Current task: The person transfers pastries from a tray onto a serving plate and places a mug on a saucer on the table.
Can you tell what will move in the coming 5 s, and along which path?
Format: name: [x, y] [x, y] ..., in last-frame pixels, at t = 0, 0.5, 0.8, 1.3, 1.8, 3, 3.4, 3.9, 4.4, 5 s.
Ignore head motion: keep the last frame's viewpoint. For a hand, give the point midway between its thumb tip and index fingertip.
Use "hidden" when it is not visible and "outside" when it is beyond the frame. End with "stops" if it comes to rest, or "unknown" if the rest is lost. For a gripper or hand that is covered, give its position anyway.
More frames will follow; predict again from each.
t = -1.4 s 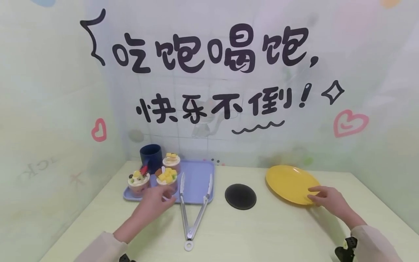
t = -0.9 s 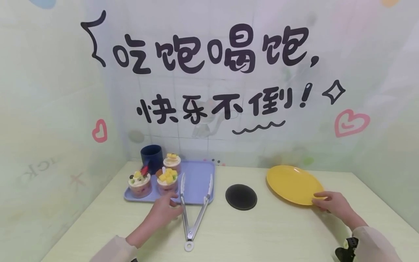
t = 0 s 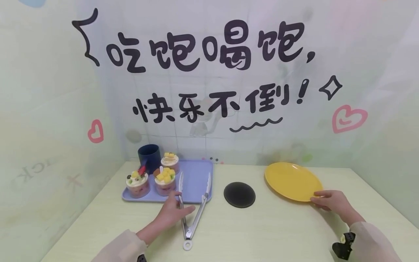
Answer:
metal tongs with white tips: [192, 207] [192, 207] [193, 206] [193, 207] [192, 207] [184, 205] [181, 204] [180, 202] stops
left hand: [181, 200] [183, 202] [184, 203] [185, 206] [183, 206] [176, 202] [173, 201] stops

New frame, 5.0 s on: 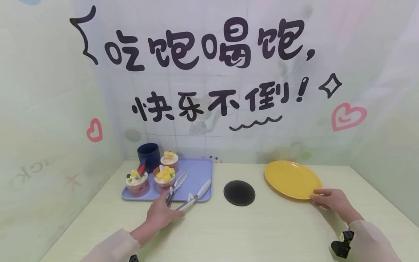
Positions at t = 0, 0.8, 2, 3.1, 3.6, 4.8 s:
metal tongs with white tips: [178, 202] [176, 200] [160, 188] [148, 187] [150, 190] [150, 197]
left hand: [171, 201] [167, 199] [151, 190] [137, 191] [141, 195] [140, 201]

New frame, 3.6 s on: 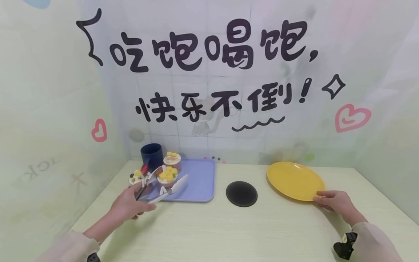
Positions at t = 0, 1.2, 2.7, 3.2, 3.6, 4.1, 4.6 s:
metal tongs with white tips: [153, 190] [153, 197] [151, 196] [150, 198] [150, 198] [150, 198] [155, 196]
left hand: [144, 194] [143, 200] [141, 202] [140, 202] [139, 202] [140, 203] [145, 200]

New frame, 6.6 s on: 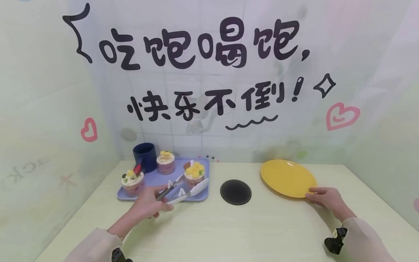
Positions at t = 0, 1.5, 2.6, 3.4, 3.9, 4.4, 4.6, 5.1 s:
metal tongs with white tips: [174, 192] [195, 190] [212, 190] [221, 189] [229, 188] [232, 186] [234, 184] [238, 183]
pink cupcake with mango cubes and a brown biscuit: [194, 175] [215, 175] [231, 177] [239, 176] [247, 175] [250, 174] [251, 173] [254, 169]
left hand: [165, 195] [186, 192] [202, 192] [211, 191] [220, 191] [225, 189] [226, 187] [230, 184]

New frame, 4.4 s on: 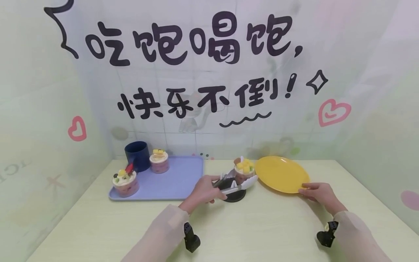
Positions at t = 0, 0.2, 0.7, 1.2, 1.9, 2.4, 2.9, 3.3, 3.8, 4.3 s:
metal tongs with white tips: [227, 184] [229, 182] [233, 180] [236, 178] [242, 177] [245, 177] [250, 176] [252, 174] [253, 173] [256, 172]
pink cupcake with mango cubes and a brown biscuit: [244, 171] [246, 170] [248, 166] [252, 165] [256, 165] [261, 164] [265, 163] [268, 162] stops
left hand: [219, 187] [220, 185] [224, 182] [228, 180] [233, 180] [237, 178] [242, 177] [245, 176] [246, 177] [248, 177]

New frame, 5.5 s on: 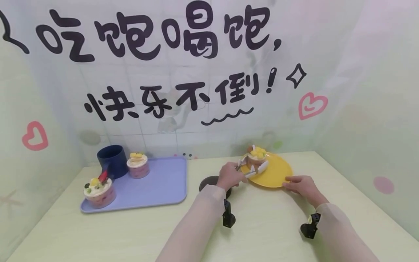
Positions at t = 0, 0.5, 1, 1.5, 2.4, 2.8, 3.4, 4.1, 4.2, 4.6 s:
metal tongs with white tips: [246, 169] [248, 169] [249, 170] [248, 170] [246, 171] [243, 169] [241, 167] [235, 167] [234, 167] [230, 169]
left hand: [238, 174] [239, 173] [239, 172] [238, 174] [236, 174] [234, 172] [232, 173] [227, 172] [226, 172] [220, 174]

